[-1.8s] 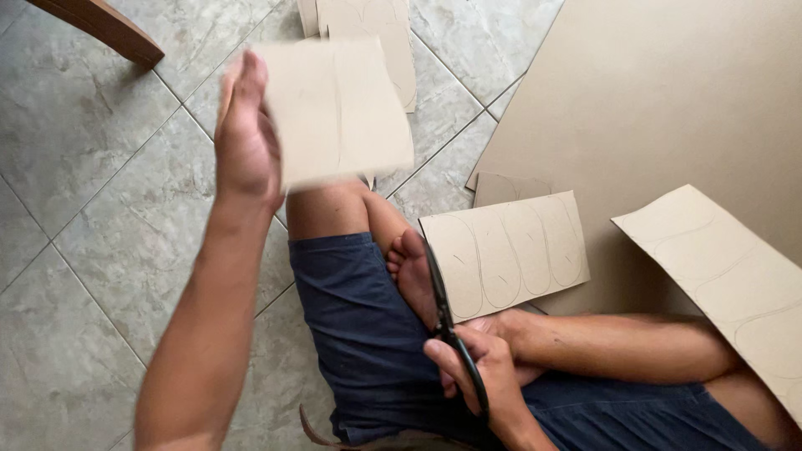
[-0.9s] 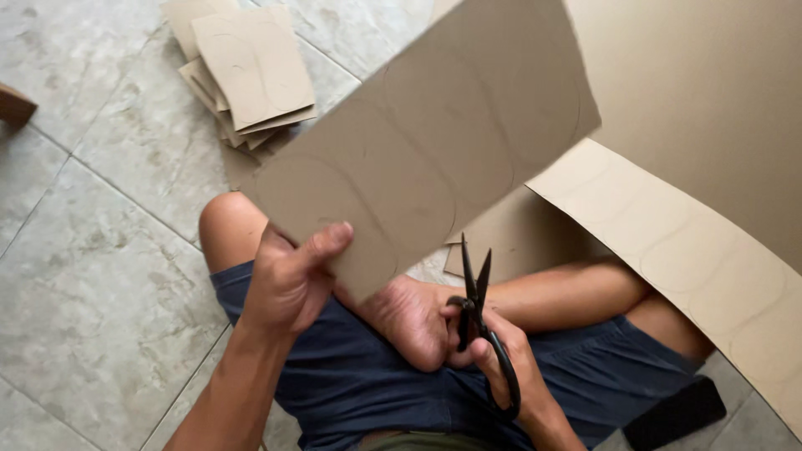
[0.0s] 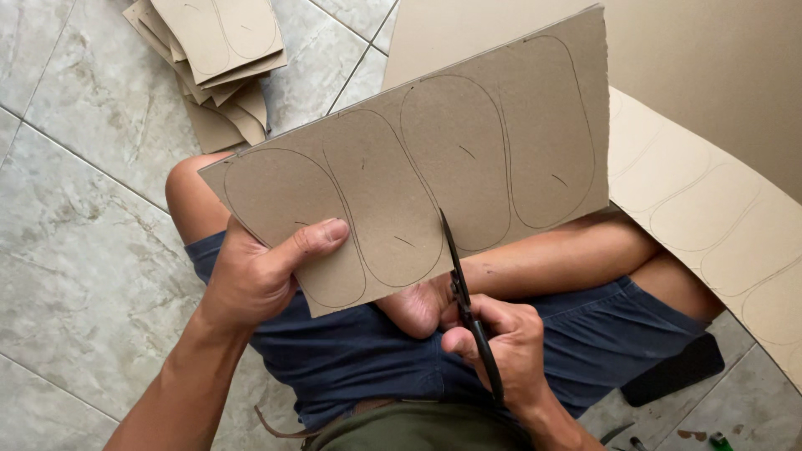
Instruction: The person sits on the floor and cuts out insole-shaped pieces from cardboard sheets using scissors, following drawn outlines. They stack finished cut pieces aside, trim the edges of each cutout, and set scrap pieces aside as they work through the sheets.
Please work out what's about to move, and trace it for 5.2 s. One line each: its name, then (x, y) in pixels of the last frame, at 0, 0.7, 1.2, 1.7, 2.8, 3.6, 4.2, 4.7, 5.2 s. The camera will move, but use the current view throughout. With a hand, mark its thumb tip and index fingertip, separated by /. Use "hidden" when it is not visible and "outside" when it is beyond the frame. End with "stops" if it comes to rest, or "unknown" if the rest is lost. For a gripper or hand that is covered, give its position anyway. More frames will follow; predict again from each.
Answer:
black scissors: (464, 304) (467, 311) (473, 309) (473, 305) (478, 215) (504, 210) (504, 217) (478, 250) (484, 282)
short cardboard sheet with insole outlines: (424, 175) (452, 211) (454, 234) (456, 235) (478, 156) (478, 156) (434, 95) (371, 153) (362, 171)
cardboard piece with two insole outlines: hidden hidden hidden hidden (239, 54) (231, 21) stops
left hand: (335, 231)/(334, 179) (343, 255)/(347, 206) (350, 250)/(362, 220) (355, 256)/(369, 231) (149, 44)/(134, 17) (466, 149)/(454, 137) (402, 98)/(395, 86) (336, 180)/(343, 138) (347, 199)/(349, 148)
right hand: (440, 341)/(455, 321) (451, 352)/(452, 318) (456, 320)/(458, 300) (444, 318)/(449, 297) (460, 222)/(455, 240) (494, 211)/(473, 225) (500, 219)/(472, 231) (463, 268)/(449, 245) (474, 325)/(462, 277)

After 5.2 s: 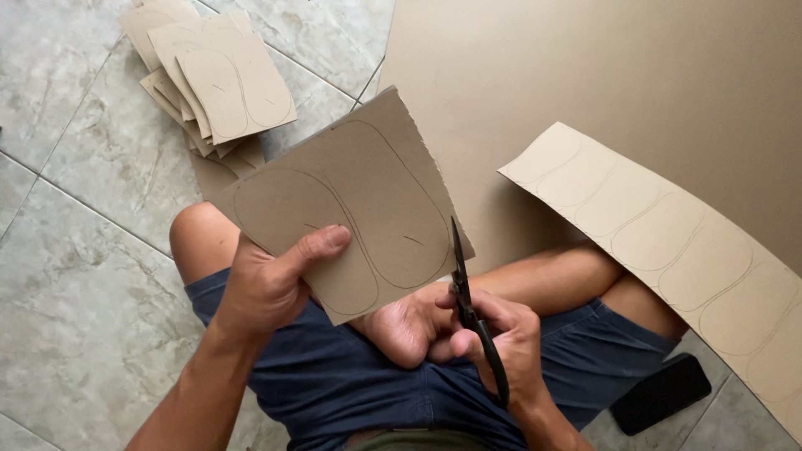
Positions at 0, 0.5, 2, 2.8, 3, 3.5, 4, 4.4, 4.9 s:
black scissors: (465, 307) (469, 319) (472, 326) (480, 303) (482, 280) (483, 269) (481, 267) (463, 272) (504, 332)
short cardboard sheet with insole outlines: (351, 210) (355, 239) (373, 277) (400, 295) (379, 255) (231, 98) stops
cardboard piece with two insole outlines: (391, 175) (391, 175) (391, 175) (391, 175) (391, 175) (391, 175) (412, 192) (437, 182) (552, 183)
long cardboard strip with insole outlines: (677, 251) (677, 251) (677, 251) (677, 251) (677, 251) (677, 251) (677, 251) (677, 251) (749, 288)
narrow cardboard scrap with dark back: hidden hidden hidden (476, 240) (462, 213) (443, 217) stops
left hand: (336, 235)/(337, 190) (345, 263)/(352, 223) (352, 282)/(358, 251) (382, 282)/(391, 268) (353, 239)/(361, 210) (309, 166)/(285, 134) (395, 208)/(392, 154) (370, 159)/(366, 136) (499, 167)/(486, 147)
right hand: (455, 347)/(446, 305) (459, 349)/(442, 312) (457, 333)/(455, 315) (452, 315)/(451, 305) (469, 291)/(464, 314) (468, 274)/(460, 286) (464, 272)/(461, 288) (446, 284)/(448, 290) (480, 337)/(493, 324)

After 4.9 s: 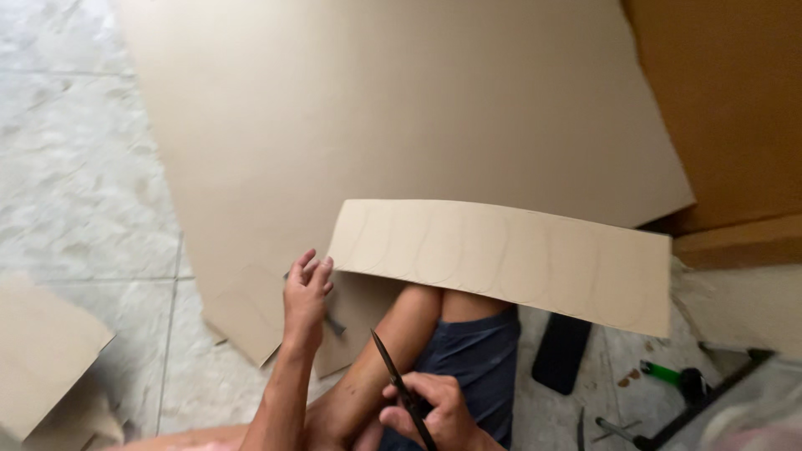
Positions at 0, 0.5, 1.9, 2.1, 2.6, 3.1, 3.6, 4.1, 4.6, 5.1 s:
black scissors: (403, 395) (442, 372) (412, 416) (411, 419) (411, 424) (405, 421) (413, 417) stops
long cardboard strip with insole outlines: (501, 254) (432, 248) (391, 301) (389, 293) (395, 302) (395, 309) (402, 311) (404, 317) (414, 324) (414, 323)
left hand: (326, 259)/(314, 247) (300, 291)/(313, 267) (311, 372)/(310, 334) (306, 371)/(304, 335) (303, 385)/(299, 344) (299, 390)/(298, 349) (294, 393)/(294, 362) (304, 401)/(305, 382) (307, 408)/(316, 381) (310, 413)/(318, 376)
right hand: (384, 415)/(392, 393) (427, 398)/(423, 386) (406, 435)/(387, 408) (403, 446)/(396, 429) outside/(401, 435) outside/(399, 436) (406, 447)/(411, 446) (416, 447)/(402, 447) (393, 441)/(400, 426) (405, 439)/(406, 437)

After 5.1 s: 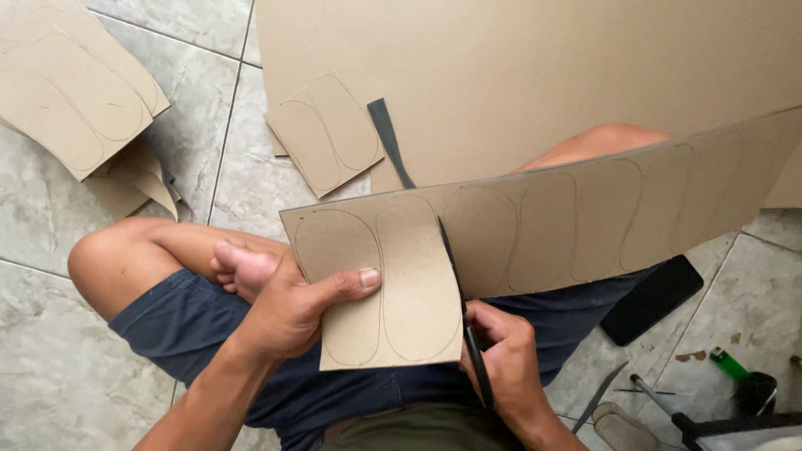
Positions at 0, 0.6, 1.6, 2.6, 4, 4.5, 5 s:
black scissors: (466, 318) (498, 270) (480, 294) (426, 305) (474, 299) (466, 303) (473, 305)
cardboard piece with two insole outlines: (325, 134) (325, 134) (331, 136) (74, 106) stops
long cardboard strip with insole outlines: (539, 232) (597, 237) (597, 237) (597, 237) (530, 126) (515, 160) (533, 185)
cardboard piece with two insole outlines: hidden (313, 204) (74, 107) hidden hidden hidden hidden
left hand: (372, 278)/(385, 238) (267, 201)/(277, 177) (340, 167)/(275, 117) (336, 182)/(315, 144) (342, 234)/(363, 202) (337, 236)/(349, 191) (349, 252)/(364, 208)
right hand: (450, 329)/(451, 327) (479, 280)/(473, 295) (449, 342)/(457, 275) (409, 349)/(419, 302) (458, 344)/(447, 281) (446, 352)/(452, 311) (457, 353)/(457, 303)

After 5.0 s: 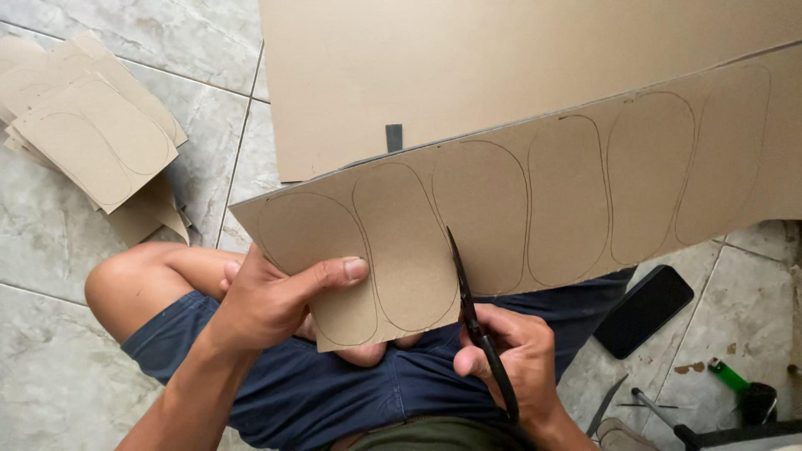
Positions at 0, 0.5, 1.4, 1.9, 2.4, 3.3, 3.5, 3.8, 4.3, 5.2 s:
black scissors: (471, 318) (477, 333) (476, 338) (475, 340) (483, 307) (538, 269) (526, 281) (431, 308) (422, 312) (426, 325)
long cardboard strip with insole outlines: (520, 203) (510, 238) (523, 261) (516, 265) (590, 260) (576, 236) (523, 205) (327, 146) (351, 188) (390, 227)
cardboard piece with two insole outlines: hidden hidden hidden hidden (378, 297) (94, 142) stops
left hand: (354, 268)/(367, 228) (354, 266)/(360, 217) (370, 288)/(382, 269) (373, 291)/(384, 265) (360, 280)/(371, 248) (467, 250)/(457, 211) (402, 217)/(417, 201) (237, 242)/(225, 179) (259, 253)/(262, 229) (268, 273)/(276, 236)
right hand: (457, 363)/(456, 317) (470, 363)/(462, 353) (453, 354)/(459, 340) (460, 352)/(457, 349) (471, 319)/(474, 345) (514, 287)/(503, 283) (512, 314)/(499, 304) (431, 340)/(412, 291) (404, 351)/(399, 302) (406, 369)/(408, 332)

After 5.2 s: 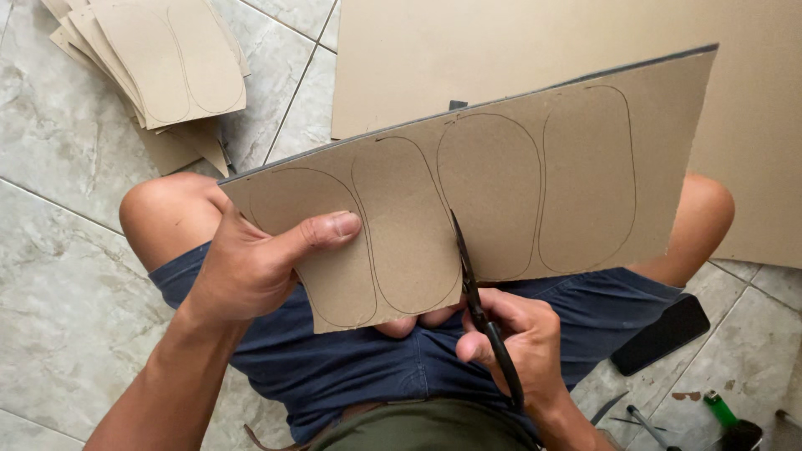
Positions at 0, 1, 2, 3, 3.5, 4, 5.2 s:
black scissors: (476, 307) (488, 309) (534, 290) (514, 291) (511, 300) (523, 295) (498, 306)
long cardboard strip with insole outlines: (476, 200) (481, 226) (567, 271) (567, 271) (568, 263) (496, 149) (407, 189)
narrow cardboard scrap with dark back: (459, 106) (459, 106) (459, 106) (452, 138) (429, 129) hidden hidden
cardboard piece with two insole outlines: hidden hidden (248, 108) (154, 54) stops
left hand: (344, 224)/(355, 188) (380, 238)/(394, 178) (190, 80)/(171, 44) (471, 171)/(444, 162) (501, 234)/(496, 212) (390, 164)/(387, 126) (357, 202)/(372, 166)
right hand: (457, 346)/(449, 311) (465, 321)/(473, 307) (520, 305)/(511, 314) (496, 302)/(496, 312) (492, 316)/(487, 309) (524, 322)/(491, 279) (478, 350)/(483, 316)

